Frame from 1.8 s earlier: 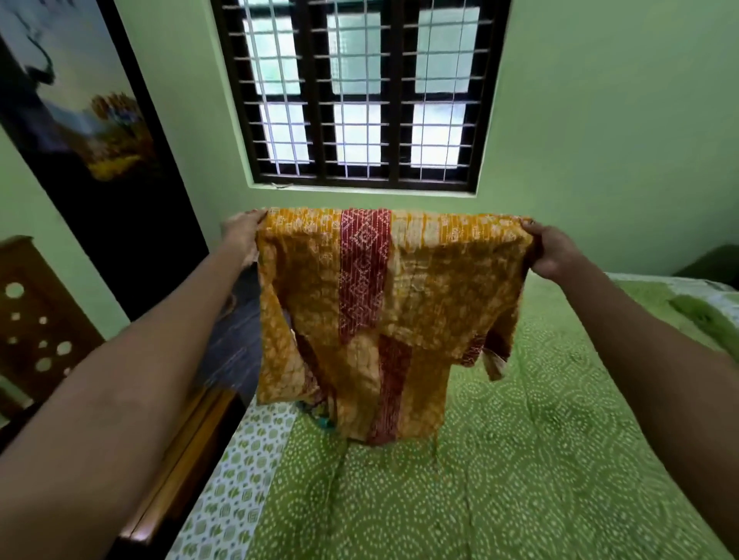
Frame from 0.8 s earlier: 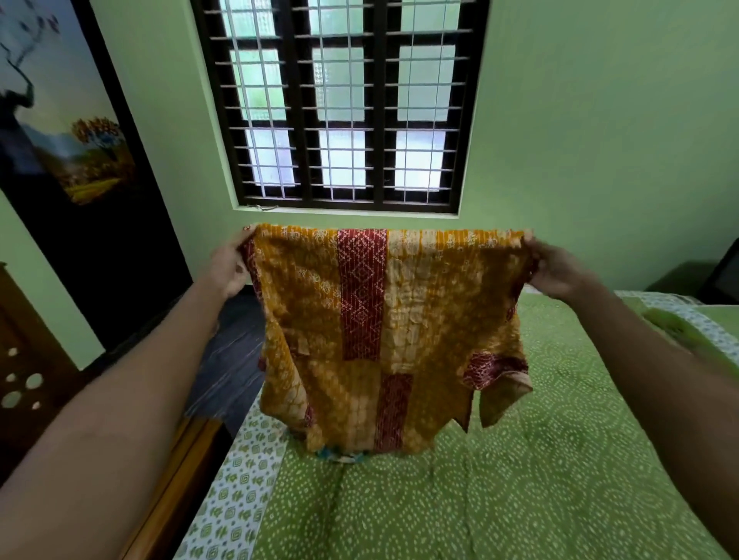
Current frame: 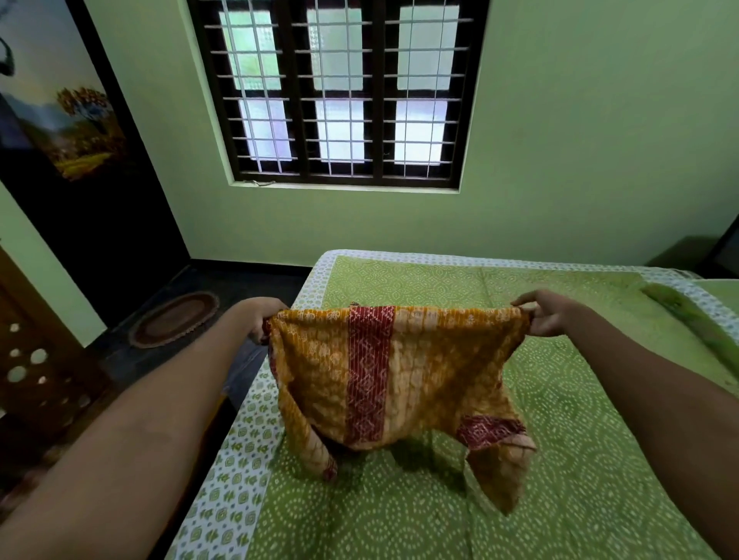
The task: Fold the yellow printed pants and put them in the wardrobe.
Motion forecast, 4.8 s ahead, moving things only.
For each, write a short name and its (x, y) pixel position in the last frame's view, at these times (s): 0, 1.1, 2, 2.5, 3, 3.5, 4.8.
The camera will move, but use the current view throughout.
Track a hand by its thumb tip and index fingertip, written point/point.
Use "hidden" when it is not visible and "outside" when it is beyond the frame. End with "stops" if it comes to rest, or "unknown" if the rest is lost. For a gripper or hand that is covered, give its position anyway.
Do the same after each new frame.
yellow printed garment with red stripes: (395, 379) (394, 351) (394, 394) (381, 376) (388, 389) (449, 351) (718, 383)
left hand: (290, 319)/(284, 324) (279, 275)/(273, 274) (420, 286)/(407, 272) (356, 246)/(362, 244) (338, 282)/(342, 281) (411, 245)/(410, 251) (727, 260)/(720, 267)
right hand: (511, 309)/(511, 312) (513, 285)/(521, 279) (424, 286)/(420, 282) (444, 361)/(436, 353) (469, 304)/(470, 304) (558, 264)/(564, 273) outside

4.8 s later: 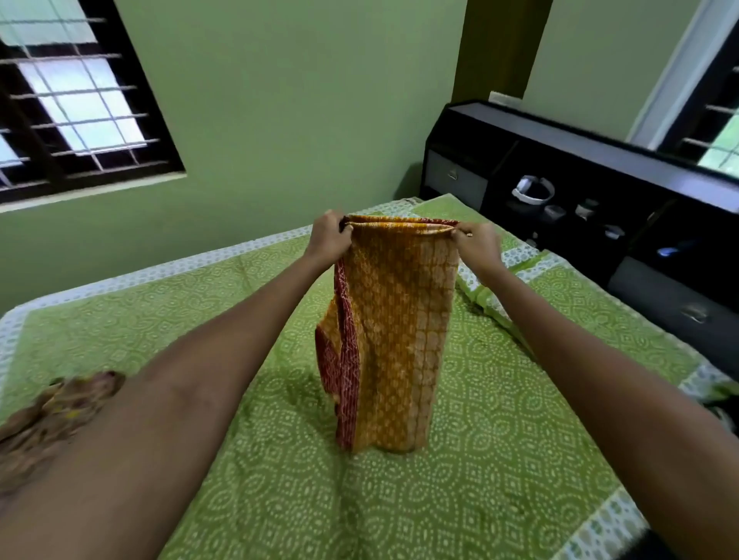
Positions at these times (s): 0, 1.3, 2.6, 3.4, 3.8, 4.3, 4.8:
yellow printed garment with red stripes: (390, 333) (419, 440) (416, 441) (411, 454) (415, 456) stops
left hand: (342, 226)/(341, 235) outside (428, 518)/(419, 490) (374, 491)/(377, 488) (382, 507)/(382, 500) (392, 484)/(389, 489) (400, 442)/(399, 444)
right hand: (458, 236)/(455, 252) outside (426, 533)/(447, 511) (386, 515)/(383, 505) (372, 520)/(382, 513) (379, 525)/(381, 525) (377, 526)/(376, 526)

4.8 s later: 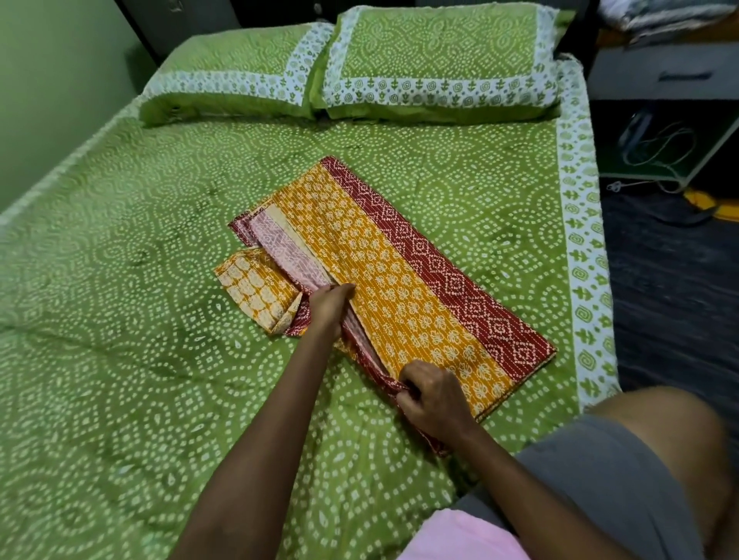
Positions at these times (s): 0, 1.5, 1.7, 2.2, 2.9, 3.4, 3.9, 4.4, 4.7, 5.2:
left hand: (352, 289)/(353, 294) (256, 201)/(250, 206) (254, 236)/(252, 236) (277, 180)/(278, 184) (238, 215)/(239, 220) (270, 147)/(276, 141) (238, 266)/(209, 286) (185, 293)/(191, 296) (203, 310)/(185, 304) (169, 297)/(171, 304)
right hand: (405, 387)/(403, 390) (398, 380)/(400, 379) (388, 398)/(375, 374) (387, 393)/(376, 360) (383, 375)/(382, 376) (480, 301)/(478, 292) (387, 371)/(385, 351) (333, 311)/(332, 319) (336, 329)/(333, 334) (340, 333)/(335, 333)

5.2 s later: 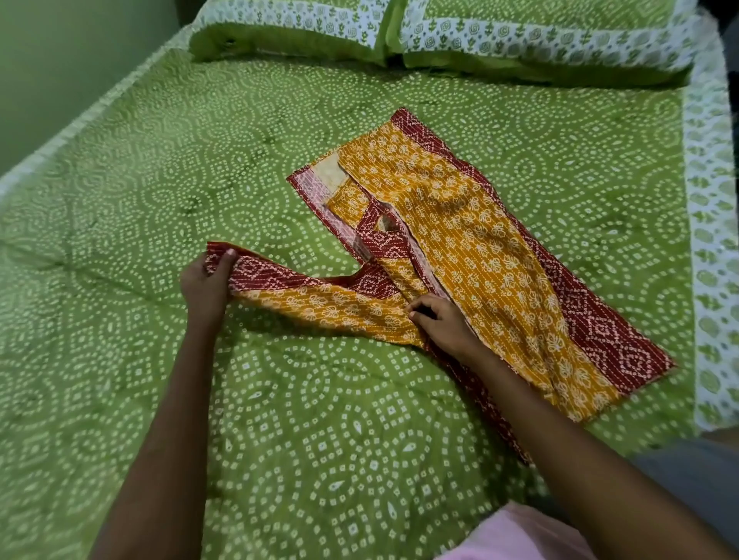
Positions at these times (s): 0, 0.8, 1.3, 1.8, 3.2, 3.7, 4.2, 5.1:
left hand: (232, 253)/(232, 261) (211, 380)/(181, 381) (409, 287)/(418, 297) (412, 253)/(440, 275) (215, 379)/(209, 358) (281, 350)/(268, 329) (446, 295)/(434, 306) (432, 205)/(427, 212)
right hand: (412, 313)/(405, 312) (415, 362)/(403, 340) (444, 312)/(445, 312) (461, 301)/(454, 311) (446, 337)/(442, 330) (455, 334)/(450, 319) (485, 334)/(494, 329) (493, 347)/(494, 350)

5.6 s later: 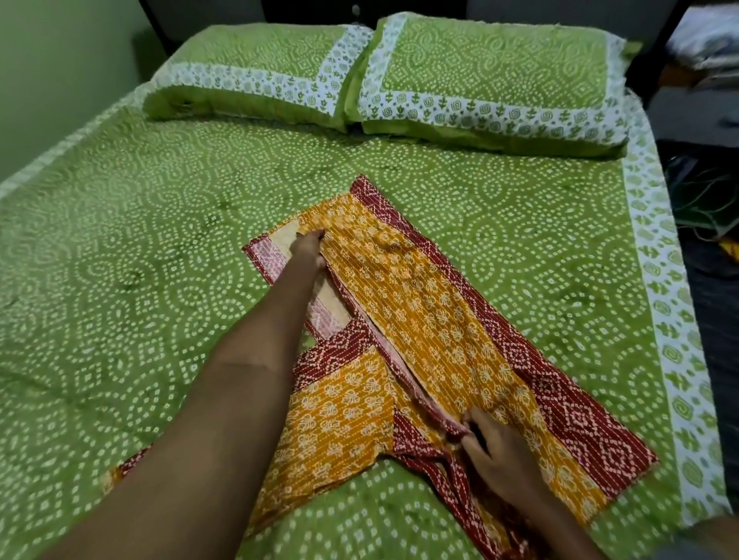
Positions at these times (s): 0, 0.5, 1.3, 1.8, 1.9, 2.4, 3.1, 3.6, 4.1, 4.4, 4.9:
yellow printed garment with red stripes: (421, 346) (409, 354) (409, 356) (417, 370) (422, 369) (423, 377) (402, 352) stops
left hand: (326, 225)/(321, 233) (269, 247)/(251, 224) (398, 370)/(386, 331) outside/(513, 539) outside/(511, 531) outside (426, 370)/(395, 338) (424, 367)/(366, 343) (423, 366)/(366, 339) (421, 367)/(364, 340) (425, 372)/(369, 341)
right hand: (464, 430)/(462, 433) (438, 464)/(425, 432) (539, 467)/(526, 462) (635, 468)/(617, 443) (634, 452)/(621, 439) (647, 447)/(641, 445) (433, 399)/(418, 361) (394, 292)/(393, 261) (356, 266)/(346, 239) (359, 263)/(368, 235) (484, 509)/(461, 439)

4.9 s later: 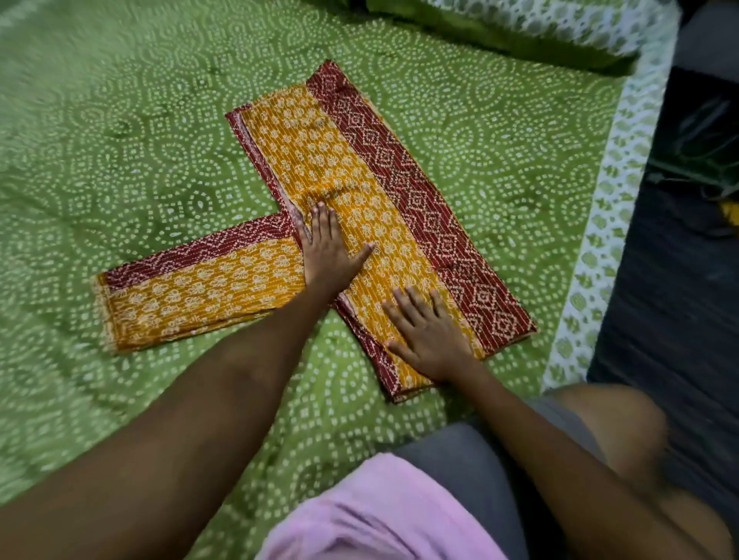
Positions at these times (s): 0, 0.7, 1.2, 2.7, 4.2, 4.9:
left hand: (370, 245)/(328, 213) (219, 318)/(190, 298) (145, 301)/(135, 308) (373, 282)/(354, 251) (378, 286)/(362, 250) (378, 347)/(378, 298)
right hand: (385, 341)/(385, 297) (444, 321)/(471, 283) (439, 328)/(449, 290) (447, 222)/(461, 225) (398, 226)/(439, 202) (536, 308)/(513, 275)

